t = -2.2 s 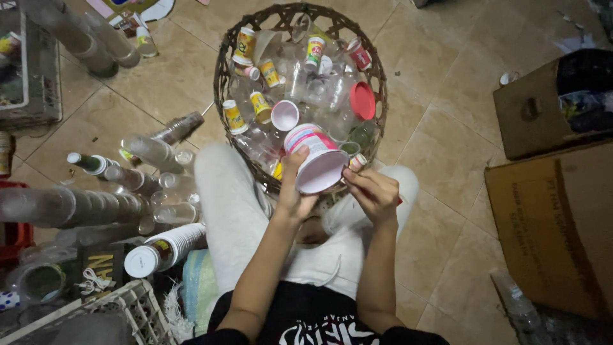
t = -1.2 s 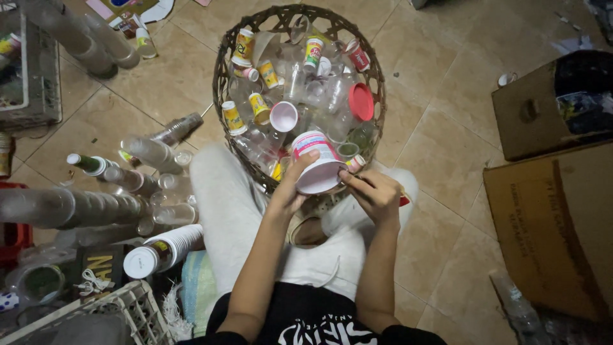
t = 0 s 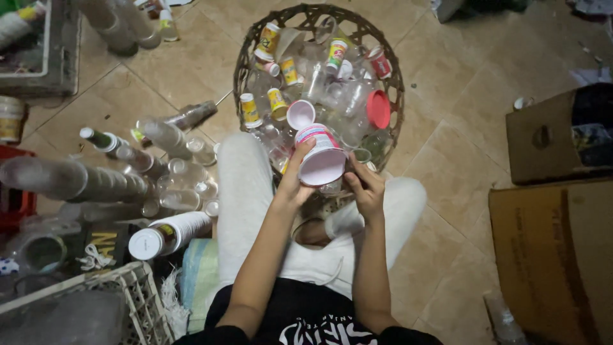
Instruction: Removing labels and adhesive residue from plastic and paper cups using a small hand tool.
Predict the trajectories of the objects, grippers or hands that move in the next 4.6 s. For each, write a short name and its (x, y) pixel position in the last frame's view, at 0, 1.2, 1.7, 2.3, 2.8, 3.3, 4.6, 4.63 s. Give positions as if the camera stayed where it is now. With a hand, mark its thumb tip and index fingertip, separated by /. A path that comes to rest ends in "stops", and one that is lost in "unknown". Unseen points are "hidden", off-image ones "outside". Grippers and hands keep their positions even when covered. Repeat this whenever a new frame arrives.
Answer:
pink and white printed cup: (320, 155) (324, 155) (335, 153) (330, 160) (341, 161) (337, 160) stops
left hand: (310, 134)/(321, 139) (302, 146)/(319, 141) (320, 152)/(329, 147) (338, 148)/(303, 144) (348, 166)/(335, 157) (350, 166)/(330, 160) stops
right hand: (347, 173)/(350, 155) (352, 174)/(357, 152) (358, 172)/(369, 147) (333, 185)/(337, 178) (340, 192)/(345, 196) (341, 191)/(347, 196) (346, 181)/(348, 187) (347, 180)/(349, 187)

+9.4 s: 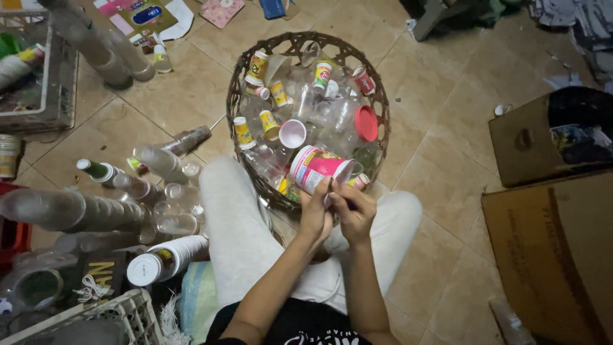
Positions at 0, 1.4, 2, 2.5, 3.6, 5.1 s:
pink and white printed cup: (320, 170) (315, 168) (325, 172) (330, 173) (332, 175) (326, 174)
red utility knife: hidden hidden (349, 205) (349, 208) (344, 198) (342, 195)
left hand: (329, 175)/(318, 174) (313, 168)/(308, 162) (321, 165)/(335, 166) (334, 168)/(330, 167) (339, 187)/(325, 182) (341, 189)/(325, 178)
right hand: (331, 193)/(334, 200) (333, 201)/(340, 202) (328, 201)/(344, 183) (326, 200)/(345, 202) (333, 200)/(345, 220) (338, 199)/(344, 219)

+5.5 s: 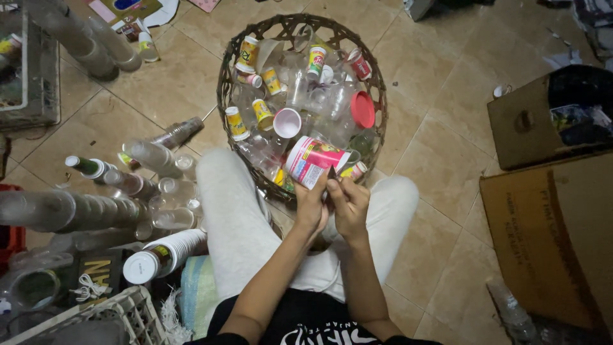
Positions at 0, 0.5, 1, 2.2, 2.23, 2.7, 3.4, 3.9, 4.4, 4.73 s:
pink and white printed cup: (316, 162) (316, 162) (314, 165) (312, 161) (309, 161) (277, 152) (264, 150) stops
red utility knife: (334, 180) hidden hidden (344, 194) (343, 194) (371, 202) (373, 193) (374, 187) stops
left hand: (331, 173)/(318, 165) (335, 176)/(314, 163) (311, 169)/(316, 153) (301, 153)/(309, 145) (296, 151)/(305, 145) (257, 140)/(272, 135) (243, 138)/(261, 133) (234, 137)/(255, 130) (232, 139)/(251, 130) (237, 139)/(254, 133)
right hand: (331, 182)/(337, 204) (333, 175)/(335, 197) (359, 179)/(360, 201) (335, 194)/(347, 198) (336, 193)/(348, 196) (355, 181)/(355, 177) (364, 173)/(371, 161) (358, 172)/(362, 160) (359, 169)/(361, 155) (357, 167)/(361, 153)

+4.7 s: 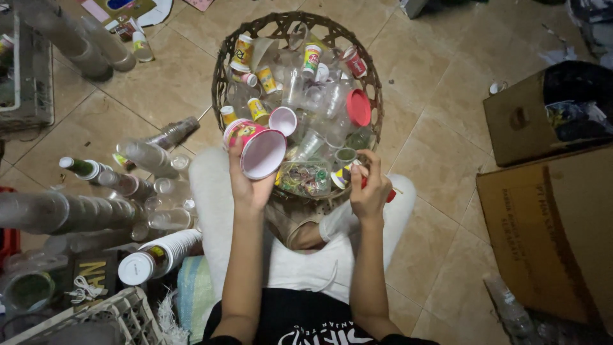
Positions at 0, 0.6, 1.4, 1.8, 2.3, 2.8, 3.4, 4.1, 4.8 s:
pink and white printed cup: (257, 149) (253, 149) (250, 148) (255, 148) (250, 147) (243, 149) (244, 154) (243, 156) (303, 107)
red utility knife: (372, 185) (367, 185) (364, 185) (355, 195) (343, 191) (340, 207) (355, 206) (356, 202) (355, 129)
left hand: (234, 138)/(252, 132) (230, 139)/(247, 132) (227, 134)/(244, 128) (234, 137)/(251, 133) (226, 134)/(245, 130) (221, 139)/(240, 131) (225, 145)/(241, 137) (223, 145)/(238, 139) (278, 89)/(298, 90)
right hand: (355, 166)/(359, 152) (341, 171)/(354, 150) (334, 170)/(354, 147) (376, 164)/(360, 145) (355, 155)/(348, 160) (349, 165)/(352, 160) (353, 168)/(348, 180) (341, 185)/(335, 189) (369, 106)/(366, 80)

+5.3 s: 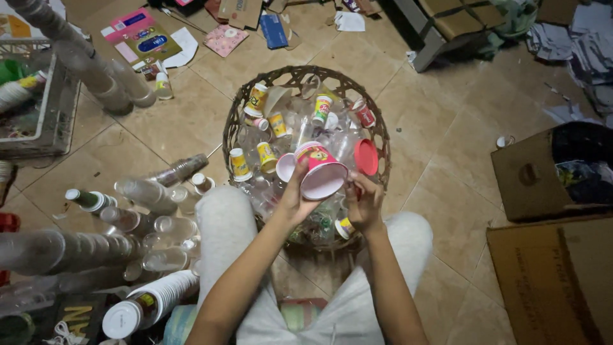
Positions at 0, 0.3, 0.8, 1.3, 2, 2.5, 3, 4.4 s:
pink and white printed cup: (320, 172) (324, 170) (327, 172) (334, 168) (332, 171) (326, 167) (337, 171) (335, 193)
red utility knife: (356, 192) (360, 196) (366, 204) (367, 204) (367, 203) (374, 208) (383, 214) (378, 237)
left hand: (301, 157)/(321, 160) (303, 156)/(326, 158) (312, 159)/(332, 166) (323, 162)/(337, 168) (325, 174)/(334, 177) (326, 173)/(323, 171) (327, 177)/(333, 186) (322, 204)/(331, 210)
right hand: (346, 186)/(351, 173) (329, 202)/(328, 196) (323, 196)/(322, 186) (324, 189)/(327, 188) (328, 189)/(332, 191) (329, 188)/(330, 193) (346, 198)/(349, 199) (338, 222)/(342, 224)

